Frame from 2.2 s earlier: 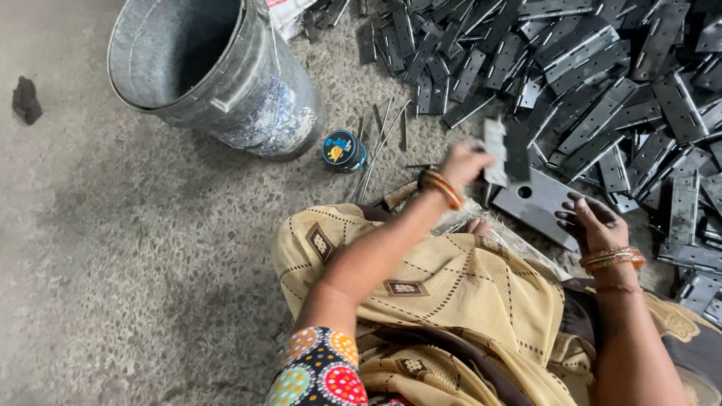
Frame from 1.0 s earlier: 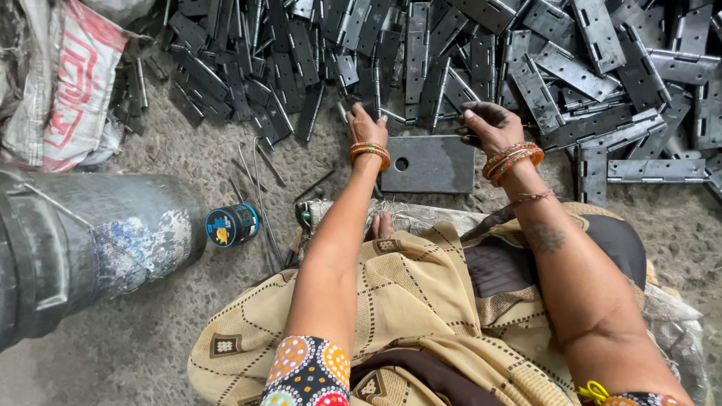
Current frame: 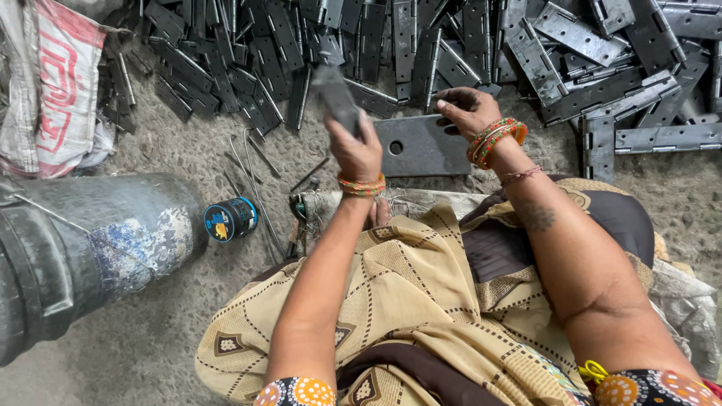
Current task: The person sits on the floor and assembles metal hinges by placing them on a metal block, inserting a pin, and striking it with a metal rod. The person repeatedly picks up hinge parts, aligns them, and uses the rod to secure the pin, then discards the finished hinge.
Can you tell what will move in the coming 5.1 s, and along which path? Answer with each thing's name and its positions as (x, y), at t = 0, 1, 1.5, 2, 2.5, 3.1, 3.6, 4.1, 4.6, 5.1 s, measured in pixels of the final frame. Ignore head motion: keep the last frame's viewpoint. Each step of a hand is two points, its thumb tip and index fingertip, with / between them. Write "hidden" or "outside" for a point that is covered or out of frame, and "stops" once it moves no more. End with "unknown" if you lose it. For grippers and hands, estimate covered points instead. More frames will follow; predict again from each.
dark steel hinge: (340, 101) (425, 114) (426, 114) (453, 92) (446, 93) (446, 104) (475, 84) (477, 84) (486, 83) (484, 88)
dark steel hinge: hidden hidden hidden outside (321, 12) (460, 77) (453, 71) (455, 76) (463, 75) (461, 78)
dark steel hinge: hidden hidden hidden hidden hidden hidden (306, 0) (301, 61) (329, 106) (382, 116)
left hand: (359, 112)/(333, 99) (412, 130)/(413, 130) (402, 121)/(408, 118) (335, 14)/outside (326, 36)/(312, 27) (387, 63)/(382, 66) (326, 15)/outside (301, 65)/(309, 66) (351, 119)/(333, 110) (383, 134)/(376, 129)
right hand: (440, 104)/(438, 99) (425, 117)/(424, 107) (437, 109)/(432, 101) (457, 77)/(457, 72) (445, 83)/(453, 76) (456, 75)/(462, 70) (464, 71)/(470, 63) (461, 71)/(473, 60) (474, 66)/(483, 57) (471, 71)/(482, 60)

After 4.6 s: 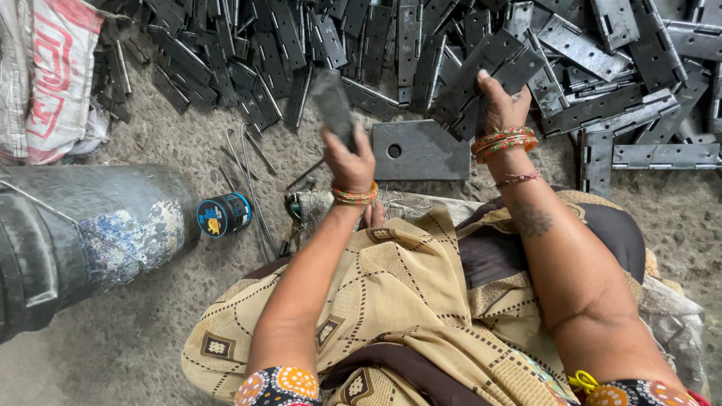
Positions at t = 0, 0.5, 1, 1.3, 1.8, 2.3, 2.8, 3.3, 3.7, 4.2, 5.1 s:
dark steel hinge: (335, 111) (389, 120) (394, 129) (389, 130) (344, 71) (395, 135) (475, 84) (477, 82) (484, 83) (477, 90) (477, 87)
dark steel hinge: (370, 100) (370, 100) (370, 100) (370, 100) (370, 100) (370, 100) (370, 100) (353, 89) (366, 96) (316, 125) (387, 124)
left hand: (357, 125)/(339, 115) (388, 139)/(382, 133) (403, 158)/(384, 149) (386, 136)/(388, 143) (359, 117)/(354, 106) (399, 153)/(400, 155) (377, 119)/(371, 108) (391, 102)/(397, 97) (365, 101)/(368, 92) (324, 133)/(321, 135) (384, 154)/(376, 149)
right hand: (485, 74)/(495, 65) (482, 80)/(494, 68) (476, 80)/(487, 69) (473, 79)/(483, 71) (479, 79)/(488, 71) (474, 75)/(484, 66) (473, 80)/(482, 68) stops

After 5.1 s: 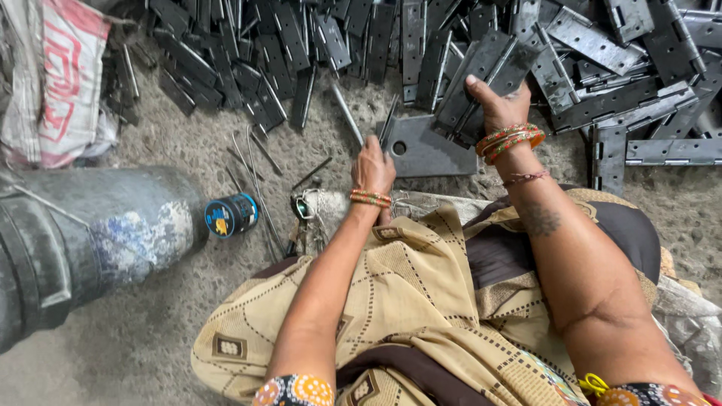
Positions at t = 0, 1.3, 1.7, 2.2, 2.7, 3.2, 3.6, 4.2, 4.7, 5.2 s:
metal striking rod: (350, 120) (350, 120) (350, 120) (350, 120) (350, 120) (335, 126) (316, 135) (299, 278) (234, 117) (455, 181)
dark steel hinge: (501, 92) (480, 101) (477, 94) (468, 100) (462, 109) (439, 109) (436, 119) (427, 125) (433, 120) (444, 112)
dark steel hinge: (478, 85) (464, 96) (462, 87) (451, 100) hidden hidden hidden hidden hidden hidden
dark steel hinge: (388, 124) (407, 97) (453, 84) (436, 85) (441, 99) hidden hidden hidden hidden hidden
left hand: (386, 153)/(378, 149) (402, 129)/(388, 125) (448, 120)/(430, 113) (408, 105)/(417, 111) (430, 114)/(422, 117) (366, 140)/(346, 137) (340, 127)/(343, 137) (342, 185)/(328, 155) (293, 139)/(264, 94) (407, 152)/(399, 135)
right hand: (476, 82)/(493, 69) (458, 87)/(465, 79) (443, 93)/(451, 82) (440, 98)/(448, 83) (444, 94)/(444, 90) (425, 119)/(435, 92) (421, 133)/(425, 106) (420, 138)/(425, 113) (424, 132)/(429, 109) (425, 128)/(432, 104)

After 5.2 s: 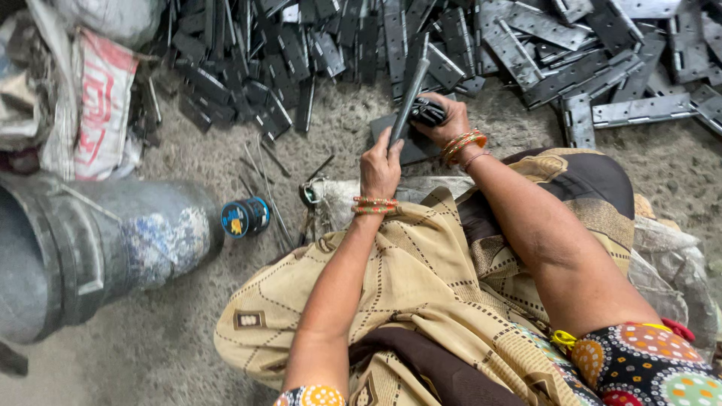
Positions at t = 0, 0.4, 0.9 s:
metal striking rod: (407, 101) (339, 122) (317, 118)
dark steel hinge: (426, 113) (454, 87) (438, 80)
left hand: (398, 147)/(390, 135) (358, 135)/(355, 137) (359, 124)/(348, 118)
right hand: (413, 128)/(416, 107) (441, 88)/(449, 79) (429, 63)/(435, 60)

